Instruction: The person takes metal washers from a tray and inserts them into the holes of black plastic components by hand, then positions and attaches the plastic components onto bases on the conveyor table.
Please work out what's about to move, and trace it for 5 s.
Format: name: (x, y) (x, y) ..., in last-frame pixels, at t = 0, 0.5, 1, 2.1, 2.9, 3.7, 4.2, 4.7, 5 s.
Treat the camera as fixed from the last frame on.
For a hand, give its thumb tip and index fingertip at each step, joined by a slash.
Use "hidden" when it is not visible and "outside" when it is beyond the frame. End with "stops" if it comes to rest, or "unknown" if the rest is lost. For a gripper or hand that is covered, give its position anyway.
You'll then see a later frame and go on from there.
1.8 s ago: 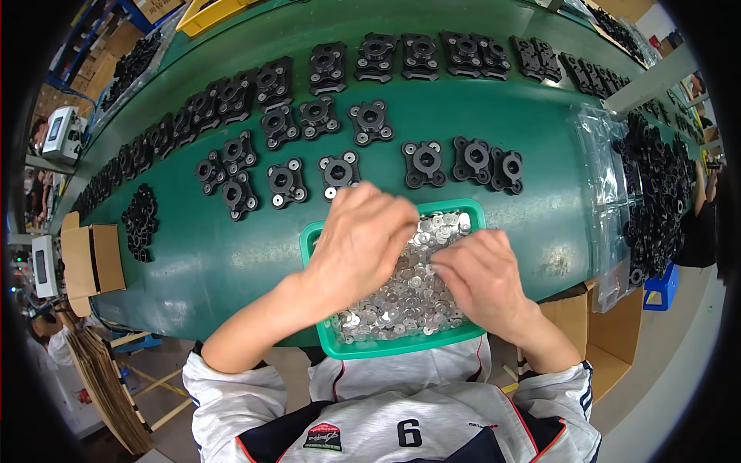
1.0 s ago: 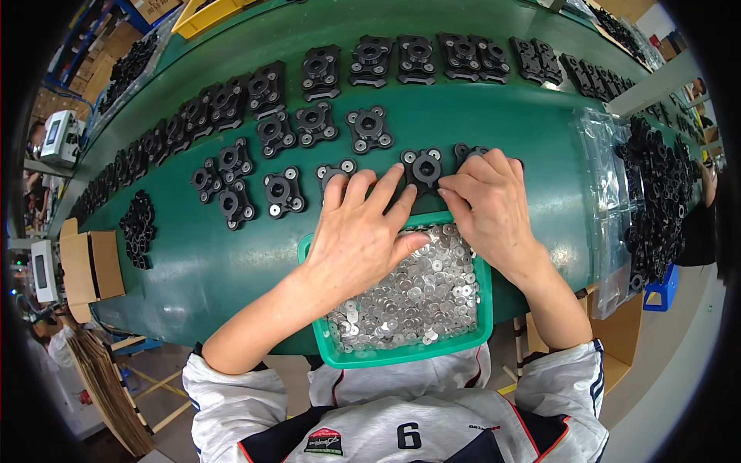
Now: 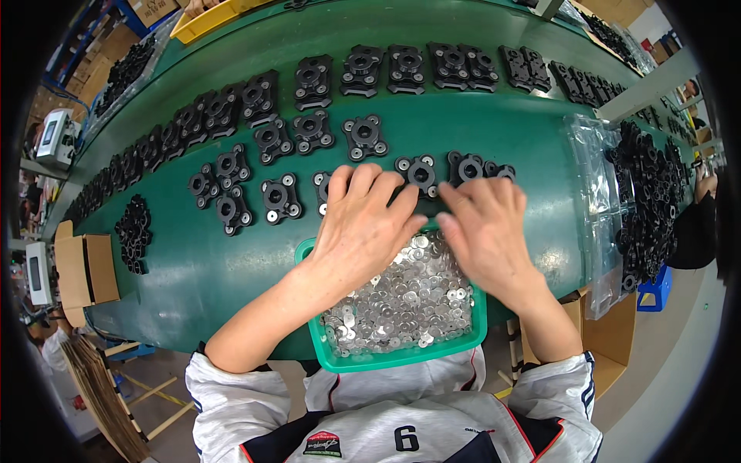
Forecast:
left hand: (411, 228)/(413, 186) (416, 191)/(420, 153) (416, 287)/(428, 275) (431, 155)/(439, 146) (444, 190)/(437, 158) (433, 280)/(445, 272) (440, 249)/(445, 248) (444, 183)/(452, 180) (461, 218)/(465, 215)
right hand: (438, 223)/(442, 189) (462, 190)/(467, 158) (457, 283)/(449, 272) (489, 171)/(485, 165) (483, 182)/(477, 161) (482, 257)/(481, 244) (469, 283)/(472, 275) (495, 255)/(498, 250) (505, 239)/(501, 231)

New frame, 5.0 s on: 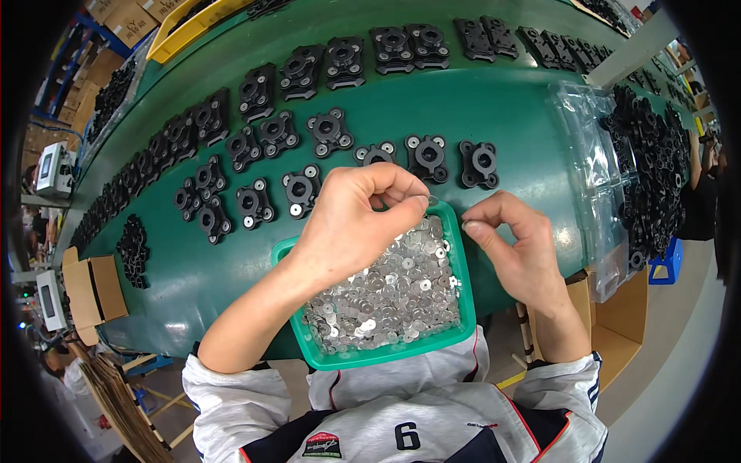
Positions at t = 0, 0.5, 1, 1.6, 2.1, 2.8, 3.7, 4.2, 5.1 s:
black plastic four-hole component: (427, 157) (427, 157) (427, 157) (427, 157) (432, 156) (436, 153) (443, 152) stops
black plastic four-hole component: (478, 164) (478, 164) (478, 164) (478, 164) (478, 164) (478, 164) (491, 180) (498, 180) (498, 180)
left hand: (414, 214)/(419, 210) (400, 162)/(408, 155) (419, 246)/(429, 239) (404, 171)/(403, 164) (418, 180)/(411, 167) (440, 224)/(418, 167) (408, 260)/(417, 248) (410, 259)/(416, 251) (407, 243)/(416, 221)
right hand: (471, 233)/(465, 224) (469, 173)/(463, 169) (467, 221)/(462, 208) (459, 175)/(455, 169) (455, 180)/(450, 170) (440, 205)/(451, 169) (484, 207)/(484, 182) (447, 254)/(443, 246) (443, 247)/(442, 235)

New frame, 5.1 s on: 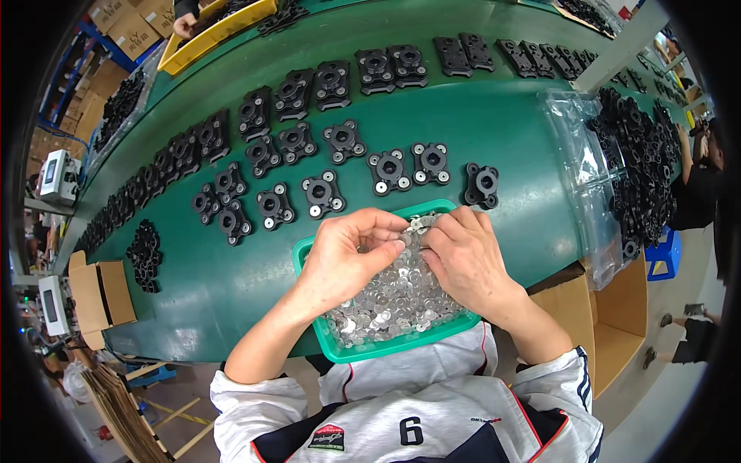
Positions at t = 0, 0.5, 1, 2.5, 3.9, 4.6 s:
left hand: (393, 249)/(401, 229) (442, 185)/(451, 175) (453, 168)/(461, 164) (473, 205)/(472, 169) (428, 266)/(437, 248) (432, 265)/(439, 258)
right hand: (430, 252)/(427, 241) (426, 254)/(427, 246) (419, 255)/(423, 247) (514, 190)/(514, 182) (495, 208)/(497, 174) (469, 277)/(465, 268)

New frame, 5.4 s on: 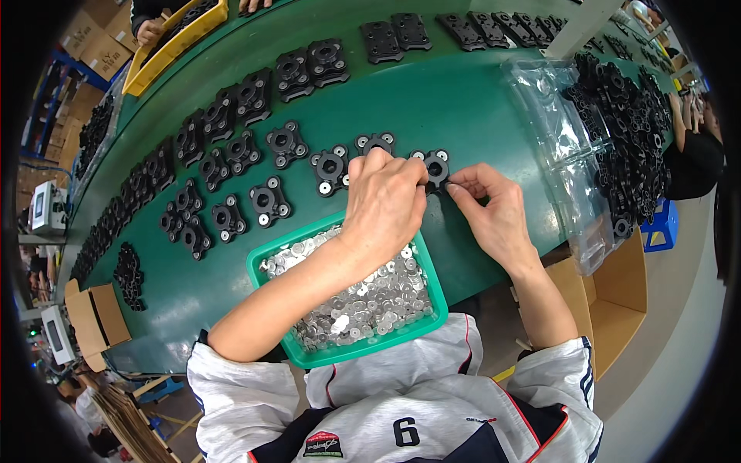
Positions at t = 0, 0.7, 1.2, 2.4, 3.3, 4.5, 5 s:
black plastic four-hole component: (432, 170) (435, 170) (435, 169) (425, 125) (451, 114) stops
black plastic four-hole component: hidden hidden hidden hidden (481, 218) (467, 199) (460, 195)
black plastic four-hole component: hidden hidden hidden hidden (491, 180) (505, 168) (492, 165)
left hand: (417, 193)/(421, 183) (429, 234)/(423, 190) (426, 229)/(421, 190) (420, 139)/(414, 106) (461, 228)/(479, 182) (467, 214)/(455, 184) (468, 209)/(447, 180)
right hand: (455, 190)/(454, 188) (443, 227)/(446, 184) (448, 225)/(450, 181) (607, 172)/(601, 156) (502, 220)/(499, 211) (515, 246)/(517, 234) (491, 181)/(498, 155)

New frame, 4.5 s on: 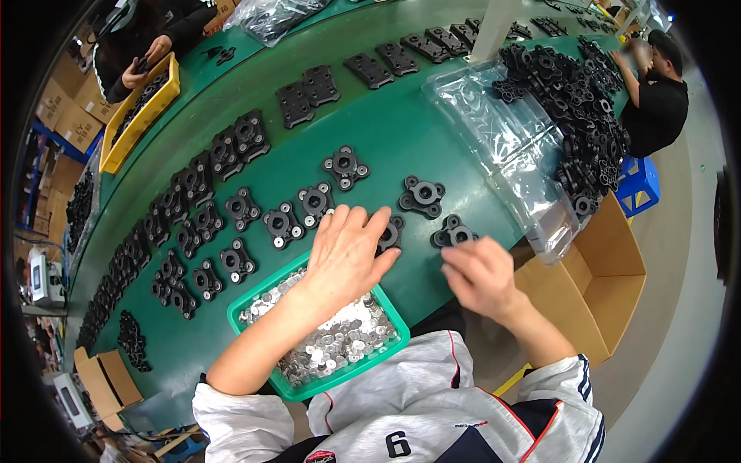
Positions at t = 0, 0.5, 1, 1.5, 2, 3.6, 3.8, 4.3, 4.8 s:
black plastic four-hole component: (455, 236) (462, 224) (468, 211) (456, 237) stops
left hand: (394, 247)/(375, 223) (397, 241)/(371, 220) (351, 279)/(341, 253) (320, 307)/(319, 287) (336, 302)/(344, 287) (369, 229)/(376, 222) (369, 234)/(372, 226) (375, 251)/(373, 226) (379, 262)/(371, 226)
right hand: (449, 265)/(445, 255) (415, 210)/(417, 183) (458, 234)/(466, 210) (445, 252)/(451, 228) (373, 299)/(359, 292) (413, 219)/(409, 214) (407, 220)/(401, 215) (404, 215)/(394, 208) (411, 252)/(400, 222)

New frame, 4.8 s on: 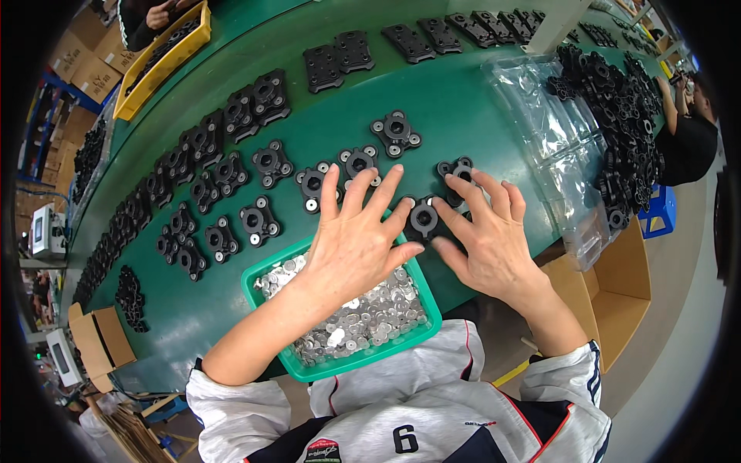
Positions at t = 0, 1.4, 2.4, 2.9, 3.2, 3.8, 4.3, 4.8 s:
black plastic four-hole component: (424, 219) (432, 198) stops
left hand: (408, 246)/(406, 205) (365, 278)/(372, 254) (420, 250)/(415, 223) (427, 261)/(417, 220) (394, 274)/(396, 246) (386, 306)/(392, 296) (394, 306)/(402, 291) (396, 264)/(405, 256)
right hand: (444, 239)/(438, 205) (428, 285)/(425, 280) (447, 235)/(443, 213) (444, 239)/(441, 213) (447, 235)/(446, 214) (414, 294)/(410, 289) (416, 307)/(415, 297) (480, 221)/(477, 211)

